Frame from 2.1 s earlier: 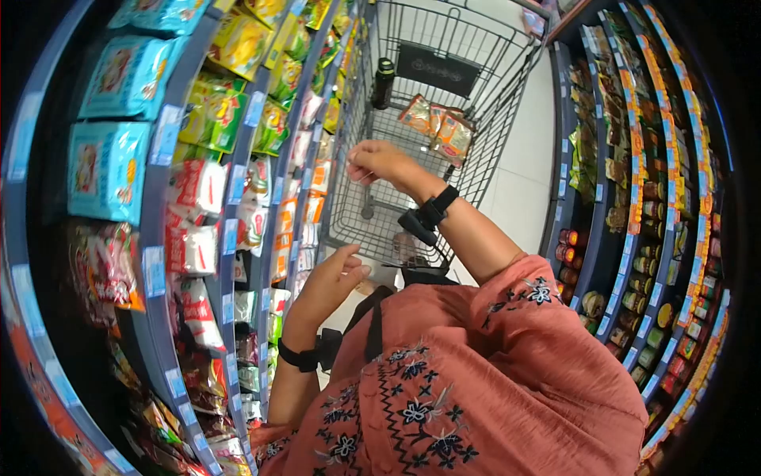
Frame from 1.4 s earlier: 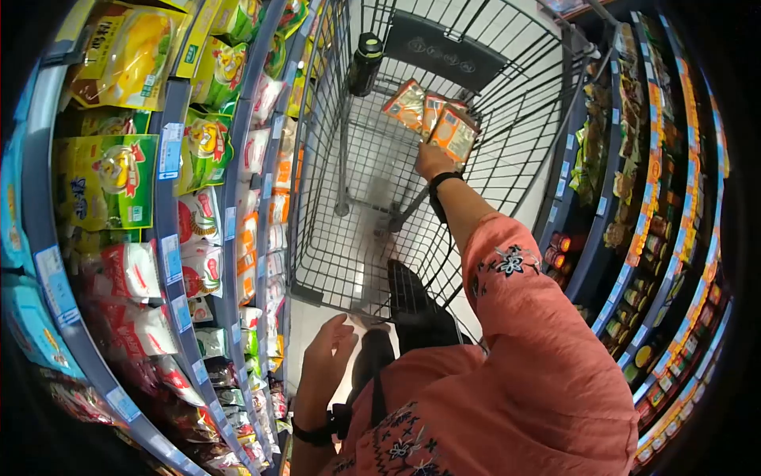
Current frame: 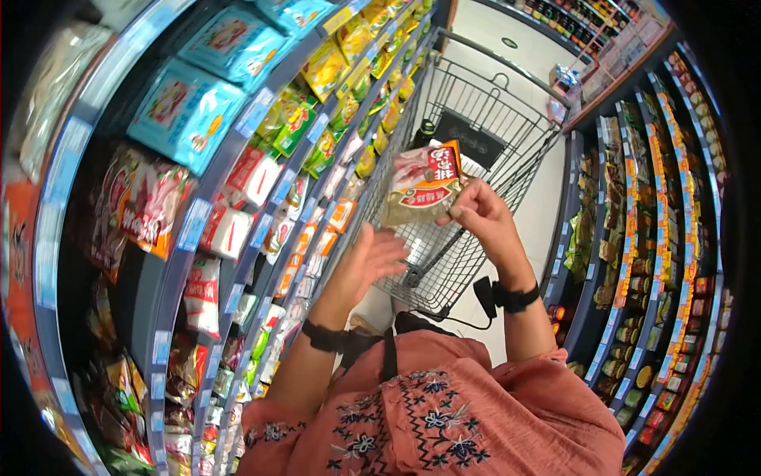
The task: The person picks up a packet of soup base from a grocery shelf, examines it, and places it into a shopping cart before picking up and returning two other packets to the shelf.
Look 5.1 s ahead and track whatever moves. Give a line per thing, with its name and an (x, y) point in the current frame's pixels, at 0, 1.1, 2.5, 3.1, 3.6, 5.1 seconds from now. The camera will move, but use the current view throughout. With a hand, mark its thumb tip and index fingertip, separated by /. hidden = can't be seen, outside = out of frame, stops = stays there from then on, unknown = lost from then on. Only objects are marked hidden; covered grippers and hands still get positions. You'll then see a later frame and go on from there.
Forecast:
red and gold soup base packet: (424, 182) (177, 363) (178, 373) (182, 363) (180, 355) (117, 247)
left hand: (366, 225)/(394, 232) (146, 358)/(169, 318) (170, 376)/(164, 353) (165, 375)/(166, 351) (199, 374)/(191, 355) (105, 263)/(104, 259)
right hand: (456, 208)/(460, 206) (221, 295)/(210, 270) (227, 345)/(216, 335) (227, 339)/(218, 330) (224, 337)/(217, 331) (254, 302)/(244, 296)

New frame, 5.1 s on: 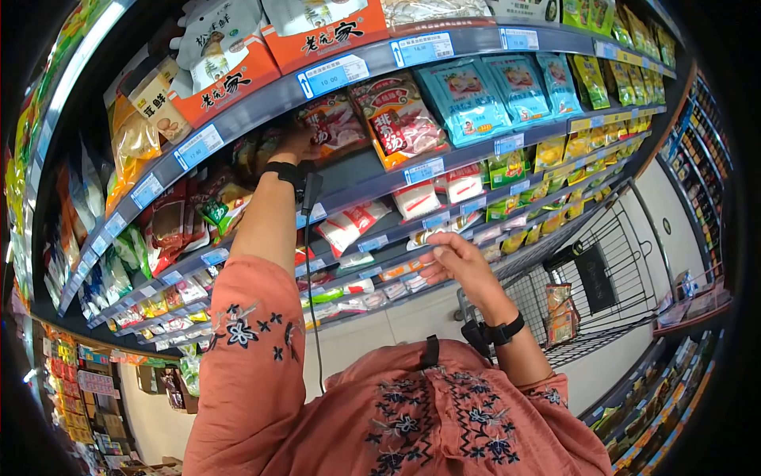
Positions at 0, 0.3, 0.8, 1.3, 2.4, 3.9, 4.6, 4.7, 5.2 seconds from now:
gray wire shopping cart: (571, 289) (571, 289) (571, 289) (571, 289) (555, 305) (568, 348) (558, 360) (560, 358) (550, 349)
left hand: (314, 126)/(311, 124) (310, 123)/(307, 120) (355, 136)/(352, 134) (415, 252)/(416, 244) (432, 294)/(439, 280) (430, 310)/(434, 300) (473, 324)/(474, 317) (480, 322)/(479, 315) (482, 333)/(478, 328)
right hand: (439, 249)/(429, 241) (439, 252)/(429, 245) (439, 257)/(429, 251) (488, 291)/(486, 289) (469, 348)/(473, 344) (514, 367)/(520, 364) (488, 395)/(498, 385) (494, 391)/(499, 385) (543, 380)/(539, 382)

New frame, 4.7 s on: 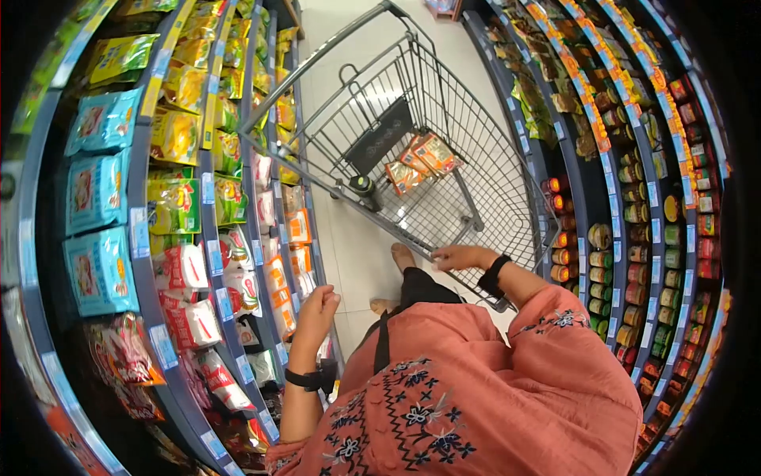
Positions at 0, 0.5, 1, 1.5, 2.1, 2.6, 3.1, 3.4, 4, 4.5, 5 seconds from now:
red and gold soup base packet: (435, 154) (435, 154) (427, 150) (420, 151) (327, 237) (229, 386) (265, 397) (262, 406) (216, 418) (229, 454) (206, 457)
gray wire shopping cart: (426, 170) (402, 170) stops
left hand: (336, 298)/(331, 291) (354, 288)/(349, 287) (356, 291)/(350, 289) (362, 289)/(356, 287) (283, 300)/(300, 272) (218, 388)/(215, 362) (252, 395)/(247, 363) (270, 404)/(267, 377) (220, 428)/(209, 410) (219, 451)/(199, 443) (180, 466)/(171, 457)
right hand: (435, 267)/(431, 253) (449, 181)/(449, 184) (437, 176)/(434, 181) (441, 158)/(437, 158) (402, 227)/(385, 203) (299, 383)/(248, 372) (303, 380)/(287, 363) (301, 399)/(288, 376) (268, 420)/(267, 411) (220, 448)/(214, 436) (184, 451)/(175, 442)

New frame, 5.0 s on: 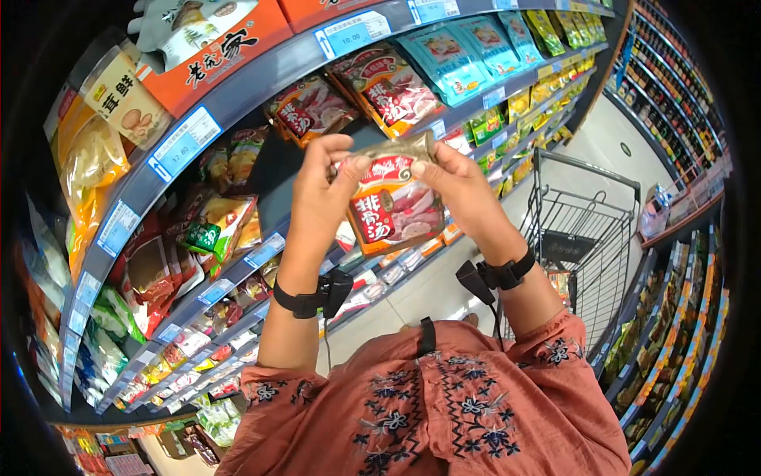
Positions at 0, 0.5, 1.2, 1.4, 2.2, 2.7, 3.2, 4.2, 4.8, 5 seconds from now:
red and gold soup base packet: (394, 196) (324, 132) (325, 121) stops
red and gold soup base packet: (559, 286) (559, 286) (559, 286) (559, 286) (559, 286) (559, 286) (559, 286) (557, 290) (570, 288) (593, 270)
left hand: (364, 159)/(351, 147) (306, 127)/(303, 121) (311, 117)/(305, 116) (306, 122)/(295, 120) (380, 145)/(376, 134) (472, 292)/(468, 281) (524, 270)/(519, 273) (538, 271)/(532, 274) (546, 266)/(540, 270) (564, 261)/(561, 251)
right hand: (415, 164)/(403, 153) (373, 120)/(368, 100) (352, 174)/(349, 149) (346, 173)/(348, 156) (421, 179)/(415, 168) (521, 277)/(515, 278) (590, 281)/(586, 280) (557, 302)/(554, 304) (577, 292)/(574, 292) (603, 279)/(600, 278)

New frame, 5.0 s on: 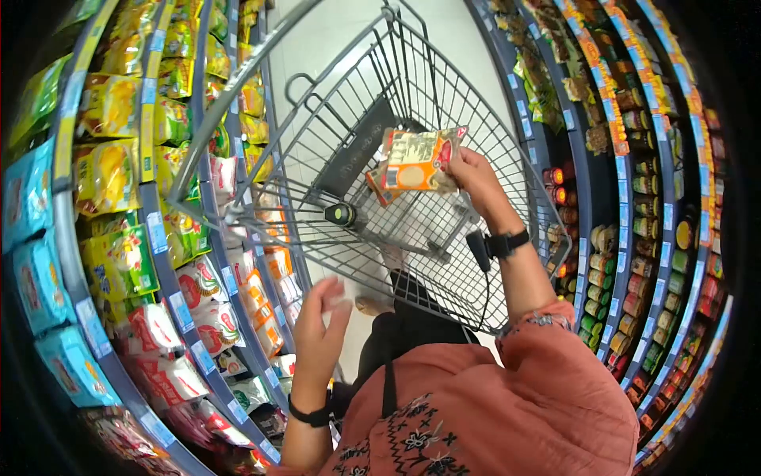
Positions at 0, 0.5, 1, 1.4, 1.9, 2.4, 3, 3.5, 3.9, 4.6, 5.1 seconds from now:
red and gold soup base packet: (419, 161) (311, 388) (246, 474) outside outside outside outside outside outside outside outside
left hand: (348, 305)/(333, 281) (307, 410)/(287, 392) outside outside outside outside outside unknown
right hand: (445, 162)/(438, 161) (334, 431)/(323, 411) outside outside outside outside outside outside outside outside outside

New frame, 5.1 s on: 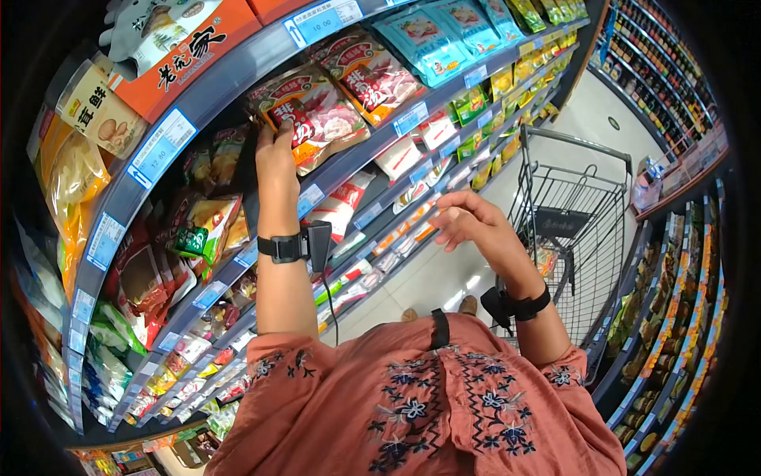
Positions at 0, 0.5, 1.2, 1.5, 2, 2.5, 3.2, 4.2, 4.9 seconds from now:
red and gold soup base packet: (546, 259) (546, 259) (546, 259) (546, 259) (546, 259) (545, 258) (551, 265) (596, 207) (458, 159)
left hand: (287, 121)/(286, 113) (288, 125)/(283, 120) (364, 152)/(360, 140) (481, 229)/(482, 226) (518, 234)/(515, 234) (498, 245)/(495, 246) (483, 255)/(480, 254) (489, 208)/(486, 200) (417, 145)/(426, 149)
right hand: (454, 209)/(440, 206) (451, 212)/(439, 211) (473, 221)/(461, 220) (576, 212)/(565, 210) (569, 238)/(566, 240) (528, 256)/(525, 252) (538, 266)/(536, 268) (610, 209)/(614, 211) (512, 89)/(471, 98)

